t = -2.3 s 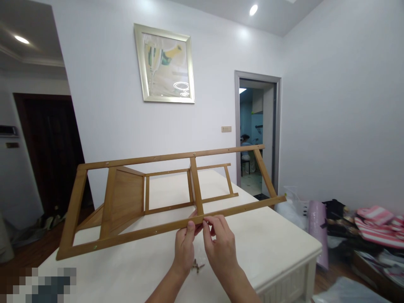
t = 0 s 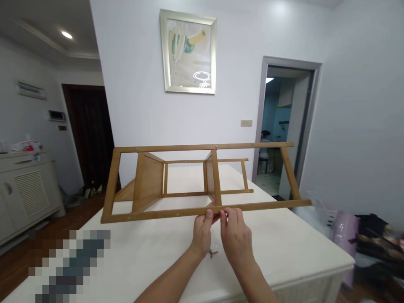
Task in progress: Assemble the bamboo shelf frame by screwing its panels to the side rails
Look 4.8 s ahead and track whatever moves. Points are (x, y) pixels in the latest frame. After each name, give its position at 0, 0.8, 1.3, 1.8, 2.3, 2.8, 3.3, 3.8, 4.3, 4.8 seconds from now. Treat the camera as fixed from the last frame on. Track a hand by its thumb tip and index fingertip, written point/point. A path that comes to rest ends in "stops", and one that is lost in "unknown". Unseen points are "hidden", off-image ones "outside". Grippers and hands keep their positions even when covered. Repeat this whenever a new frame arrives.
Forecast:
silver hex key: hidden hidden hidden hidden hidden (228, 243) (229, 239) (235, 228) (226, 219) (225, 219)
left hand: (211, 208)/(217, 200) (209, 207)/(216, 200) (209, 208)/(216, 201) (210, 207)/(217, 202) (210, 208)/(216, 201) (209, 208)/(215, 202) (208, 208)/(214, 203) (213, 211)/(216, 203) (221, 215)/(216, 201) (222, 215)/(215, 200)
right hand: (223, 212)/(223, 211) (221, 211)/(223, 214) (223, 214)/(222, 210) (224, 211)/(226, 217) (222, 212)/(221, 210) (235, 226)/(237, 232) (239, 242)/(233, 249) (245, 236)/(241, 230) (234, 222)/(233, 219) (232, 222)/(231, 222)

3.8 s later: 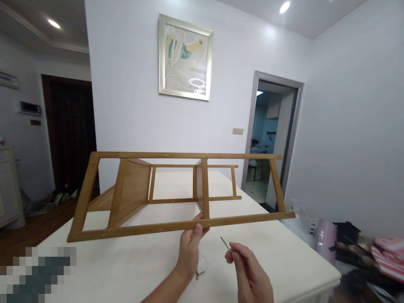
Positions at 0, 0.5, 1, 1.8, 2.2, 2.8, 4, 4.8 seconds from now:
silver hex key: (225, 244) (216, 233) (214, 233) (214, 234) (215, 231) (213, 231) stops
left hand: (202, 224)/(205, 214) (211, 228)/(205, 211) (211, 229)/(205, 211) stops
right hand: (235, 254)/(231, 246) (224, 238)/(223, 233) (223, 238)/(221, 236) (222, 235)/(223, 235) (222, 232)/(221, 231) (219, 231)/(214, 235) (218, 235)/(216, 236) (220, 238)/(218, 239)

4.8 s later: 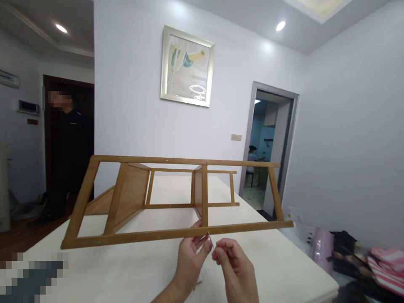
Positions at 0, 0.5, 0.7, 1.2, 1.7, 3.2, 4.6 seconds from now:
left hand: (210, 239)/(205, 220) (210, 239)/(203, 220) (210, 239)/(203, 218) (208, 238)/(203, 218) (207, 236)/(203, 218) (200, 231)/(203, 220) (200, 231)/(203, 221)
right hand: (219, 246)/(217, 247) (215, 242)/(216, 242) (216, 243)/(216, 240) (216, 247)/(212, 242) (216, 244)/(210, 240) (213, 249)/(210, 244) (213, 245)/(216, 255)

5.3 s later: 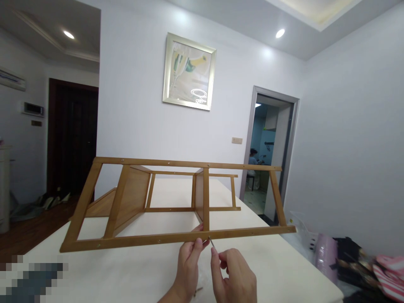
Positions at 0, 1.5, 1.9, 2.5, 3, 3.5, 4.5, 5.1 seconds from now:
right hand: (215, 252)/(219, 265) (213, 250)/(212, 261) (215, 251)/(214, 266) (221, 254)/(219, 245) (220, 251)/(216, 243) (216, 251)/(212, 245) (216, 253)/(215, 247) (217, 252)/(217, 255)

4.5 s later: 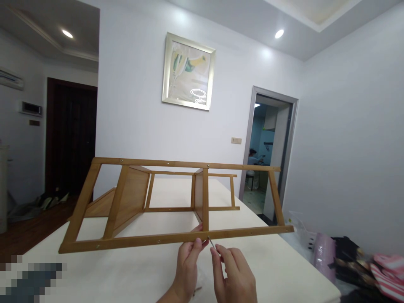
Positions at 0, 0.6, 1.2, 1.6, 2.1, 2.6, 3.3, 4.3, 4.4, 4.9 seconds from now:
bamboo shelf frame: (203, 199) (203, 198) (203, 199) (201, 201) (198, 202) (196, 202) (197, 205) (205, 193) (207, 192) (212, 197)
silver hex key: (212, 244) (212, 245) (211, 243) (212, 246) (198, 215) (192, 217) (190, 226) hidden hidden (217, 233)
left hand: (200, 235)/(203, 225) (200, 236)/(203, 225) (200, 235)/(203, 226) (198, 234)/(201, 232) (197, 235)/(199, 236) (192, 234)/(194, 239) (198, 240)/(198, 241) (216, 205)/(213, 195) (216, 205)/(214, 196) (220, 208)/(218, 199)
right hand: (215, 253)/(214, 247) (217, 252)/(216, 255) (216, 250)/(215, 261) (218, 255)/(213, 254) (203, 215)/(199, 220) (196, 218)/(193, 219) (193, 223)/(190, 228) (198, 234)/(195, 239) (201, 238)/(197, 242) (224, 243)/(218, 240)

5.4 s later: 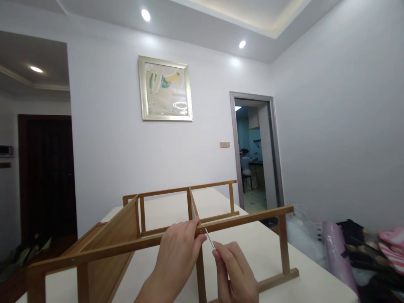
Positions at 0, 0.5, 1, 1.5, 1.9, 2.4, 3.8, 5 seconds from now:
silver hex key: (210, 241) (202, 240) (203, 241) (199, 238) (199, 238) (200, 239) (199, 237) (202, 240)
left hand: (204, 233)/(203, 221) (196, 235)/(188, 241) (197, 238)/(182, 242) (192, 233)/(181, 239) (195, 233)/(183, 238) (200, 235)/(184, 239) (186, 232)/(183, 237) (187, 232)/(182, 238)
right hand: (219, 256)/(211, 245) (211, 253)/(202, 245) (211, 254)/(202, 246) (210, 250)/(198, 236) (208, 247)/(198, 240) (209, 244)/(204, 241) (200, 246)/(196, 252) (209, 247)/(204, 238)

